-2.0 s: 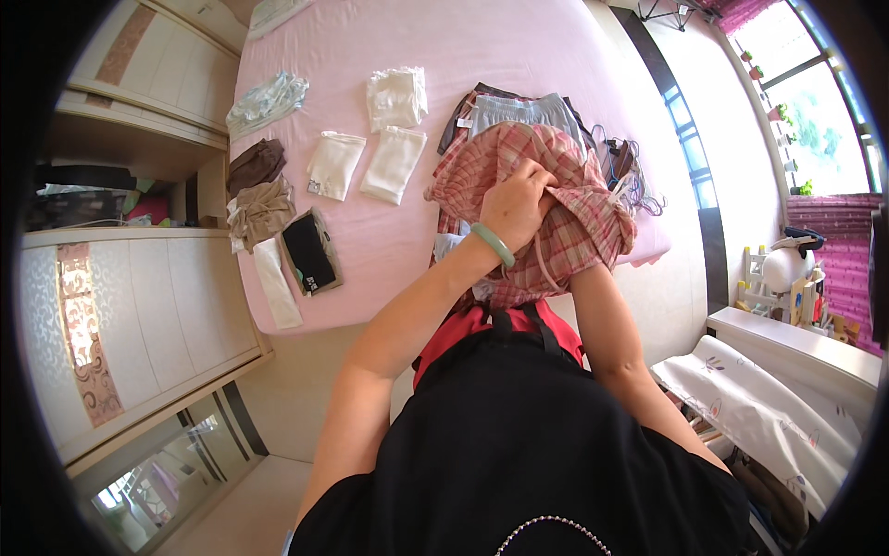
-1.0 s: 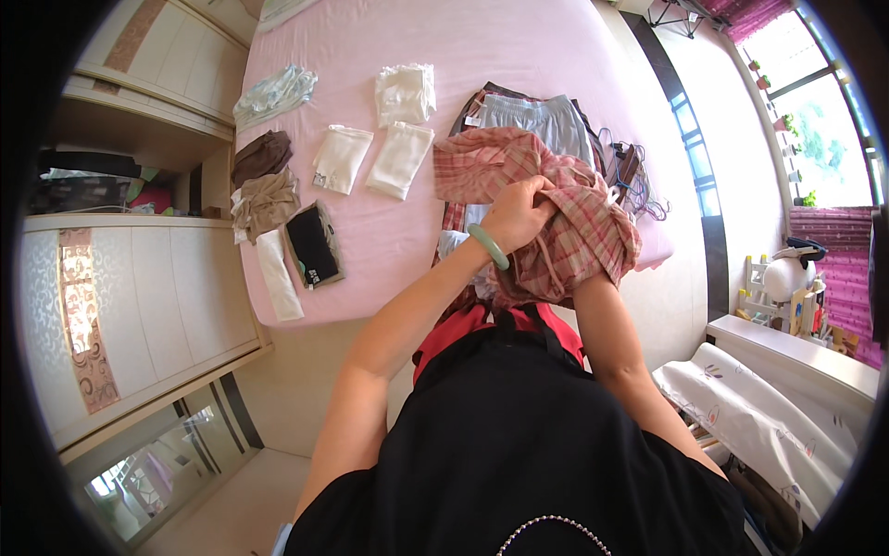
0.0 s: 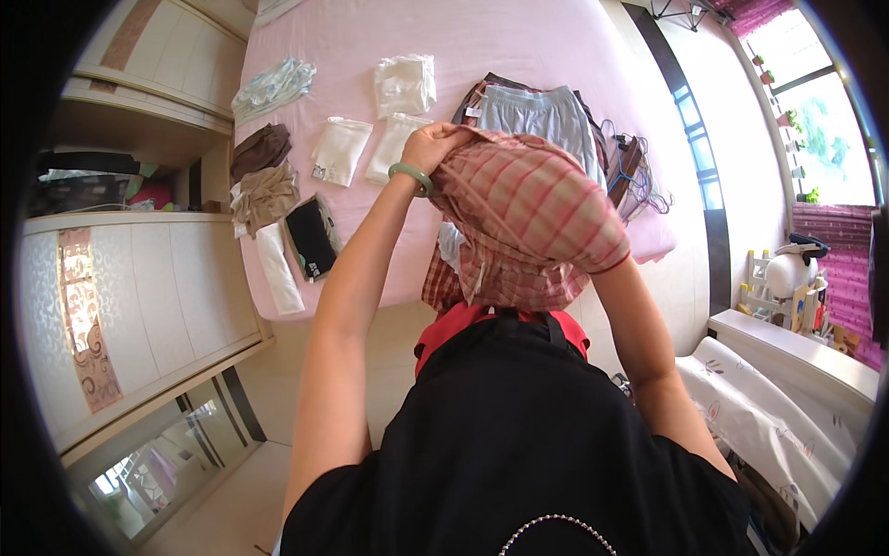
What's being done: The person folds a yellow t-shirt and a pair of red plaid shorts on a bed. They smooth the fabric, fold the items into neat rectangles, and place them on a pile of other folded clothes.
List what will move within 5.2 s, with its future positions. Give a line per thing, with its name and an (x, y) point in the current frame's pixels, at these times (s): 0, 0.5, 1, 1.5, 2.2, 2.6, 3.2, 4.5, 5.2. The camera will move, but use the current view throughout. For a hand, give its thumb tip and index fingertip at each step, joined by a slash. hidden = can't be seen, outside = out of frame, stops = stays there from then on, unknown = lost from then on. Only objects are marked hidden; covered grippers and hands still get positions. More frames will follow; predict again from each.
pink plaid drawstring pants: (525, 208) (546, 181) (502, 180) (463, 175) (445, 177) (498, 169) (552, 191) (556, 202) (541, 210)
left hand: (469, 129)/(462, 133) (482, 161)/(492, 171) (370, 61)/(384, 58) (281, 63)/(306, 72) (442, 89)/(429, 84) (598, 233)/(595, 221) (553, 178)/(545, 162) (562, 182)/(558, 159) (532, 166)/(534, 138)
right hand: (550, 200)/(540, 168) (581, 151)/(573, 121) (535, 258)/(532, 207) (607, 234)/(588, 230) (517, 155)/(498, 153) (492, 167)/(487, 159) (522, 140)/(516, 130) (542, 150)/(537, 137) (499, 183)/(489, 167)

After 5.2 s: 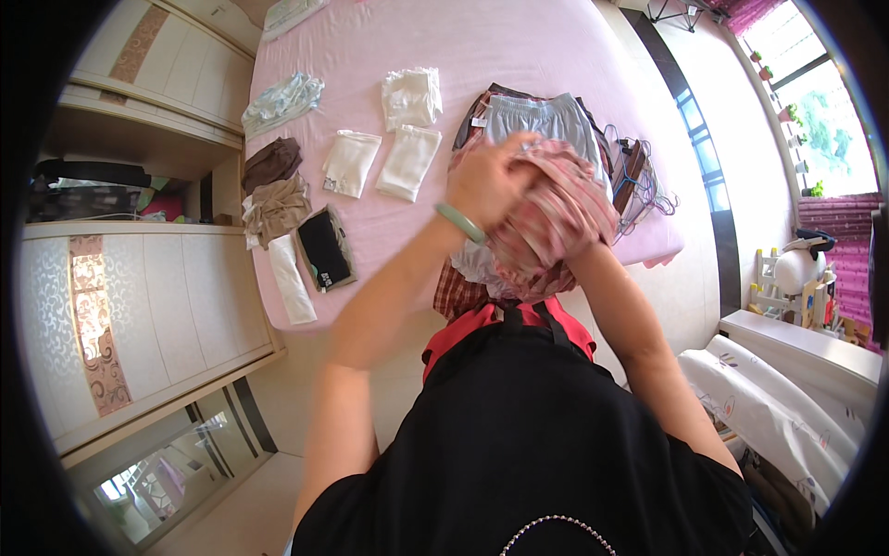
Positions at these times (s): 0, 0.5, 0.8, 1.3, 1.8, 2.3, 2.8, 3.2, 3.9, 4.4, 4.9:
pink plaid drawstring pants: (545, 211) (494, 190) (463, 157) (419, 152) (381, 201) (435, 266) (433, 252) (457, 270) (334, 232) (308, 162) (275, 93)
left hand: (533, 169)/(534, 141) (389, 125)/(399, 132) (277, 97)/(301, 91) (214, 71)/(227, 64) (180, 78)/(200, 60) (420, 186)/(427, 164) (416, 189)/(417, 173) (408, 195)/(396, 176) (175, 187)/(167, 187) (159, 139)/(157, 121) unknown
right hand: (503, 187)/(493, 173) (564, 219)/(551, 202) (639, 178)/(629, 166) (619, 227)/(618, 222) (616, 236)/(614, 231) (406, 151)/(385, 130) (494, 220)/(469, 223) (449, 128)/(419, 124) (437, 121)/(440, 99) (394, 23)/(416, 5) unknown

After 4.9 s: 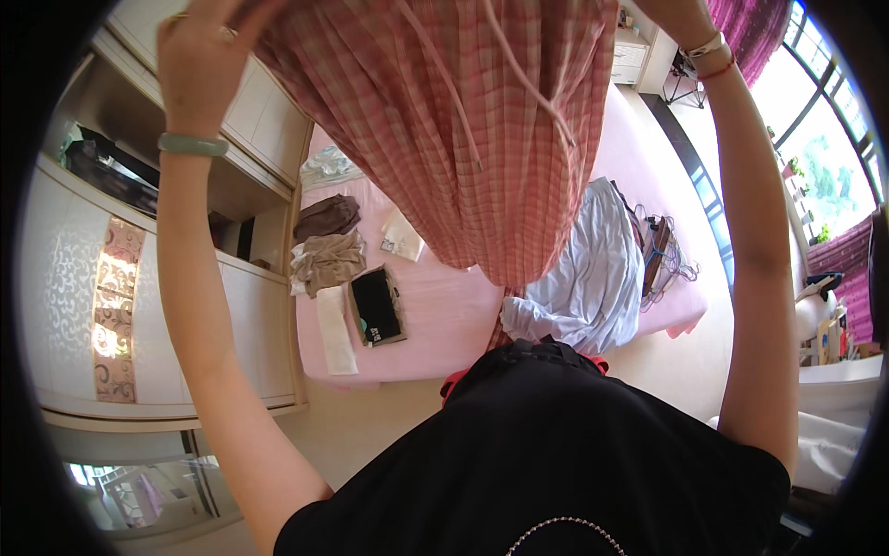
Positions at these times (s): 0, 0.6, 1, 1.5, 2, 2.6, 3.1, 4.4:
pink plaid drawstring pants: (465, 118) (456, 149) (453, 149) (449, 155) (462, 161) (443, 168) (405, 175) (419, 172)
left hand: (263, 12)/outside (305, 100)/(279, 88) (315, 111)/(302, 109) (271, 44)/(273, 45) (263, 43)/(261, 43) (267, 36)/(247, 37) (239, 63)/(243, 43) (207, 61)/(224, 56)
right hand: outside (558, 23)/(575, 13) (574, 34)/(587, 23) (569, 1)/outside outside (558, 6)/outside (537, 15)/outside (558, 33)/outside

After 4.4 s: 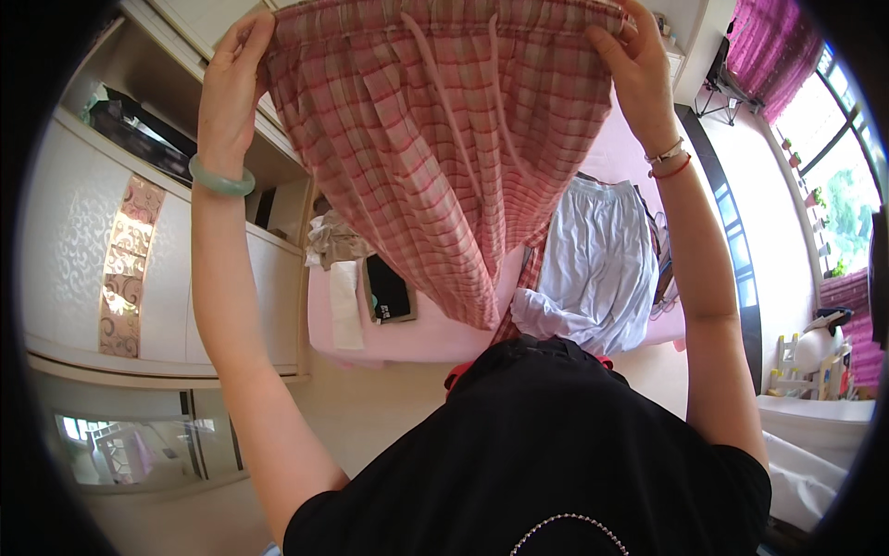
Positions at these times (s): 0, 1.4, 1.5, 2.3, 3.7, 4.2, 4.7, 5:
pink plaid drawstring pants: (451, 146) (516, 162) (519, 164) (491, 191) (540, 140) (546, 163) (547, 169) (546, 176)
left hand: (254, 20)/(271, 17) outside outside outside (459, 187)/(488, 175) (415, 158)/(425, 155) (399, 158)/(404, 150) (388, 156)/(393, 150)
right hand: (601, 29)/outside outside outside (530, 98)/outside outside (645, 0)/outside (677, 61)/(678, 29) (695, 80)/(682, 63)

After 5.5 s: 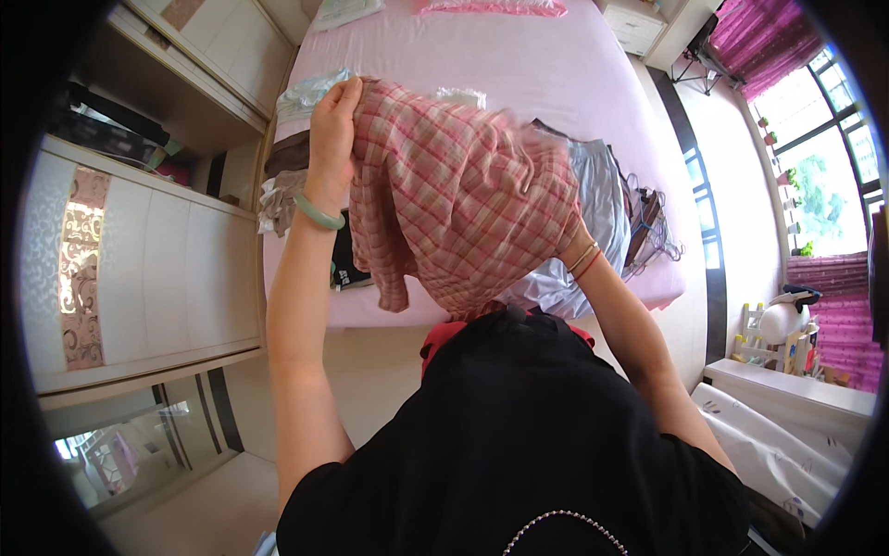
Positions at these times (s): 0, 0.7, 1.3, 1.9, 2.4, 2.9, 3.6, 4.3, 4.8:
pink plaid drawstring pants: (458, 195) (454, 183) (503, 211) (507, 189) (510, 177) (512, 170) (513, 165) (513, 186) (485, 176)
left hand: (356, 80)/(373, 81) (315, 109)/(327, 113) (381, 138)/(365, 118) (395, 140)/(381, 110) (403, 129)/(399, 106) (404, 107)/(396, 91) (396, 107)/(399, 96) (441, 98)/(448, 94) (490, 83)/(487, 69)
right hand: (551, 173)/(527, 169) (580, 169)/(574, 153) (614, 159)/(620, 126) (616, 155)/(616, 130) (631, 143)/(626, 126) (642, 142)/(636, 126) (640, 149)/(640, 138) (628, 183)/(626, 168) (512, 133)/(519, 136)

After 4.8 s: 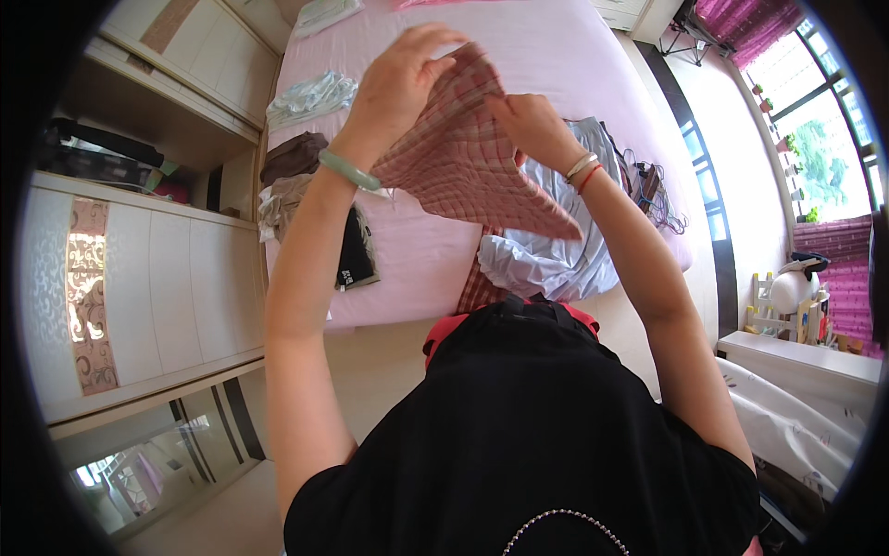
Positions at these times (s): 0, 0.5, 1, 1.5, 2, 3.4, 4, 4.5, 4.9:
pink plaid drawstring pants: (465, 160) (471, 178) (475, 184) (456, 182) (393, 139) (457, 247) (460, 244) (441, 232) (448, 244)
left hand: (457, 65)/(453, 52) (462, 137)/(467, 115) (449, 147)/(478, 140) (370, 164)/(374, 155) (321, 182)/(332, 163) (409, 233)/(405, 236) (418, 229)/(405, 231) (393, 235)/(388, 238) (415, 280)/(406, 285)
right hand: (490, 114)/(499, 117) (511, 89)/(504, 105) (530, 150)/(532, 141) (553, 129)/(550, 126) (496, 106)/(477, 97) (477, 201)/(486, 197) (482, 197)/(494, 192) (462, 186)/(468, 181) (491, 221)/(495, 205)

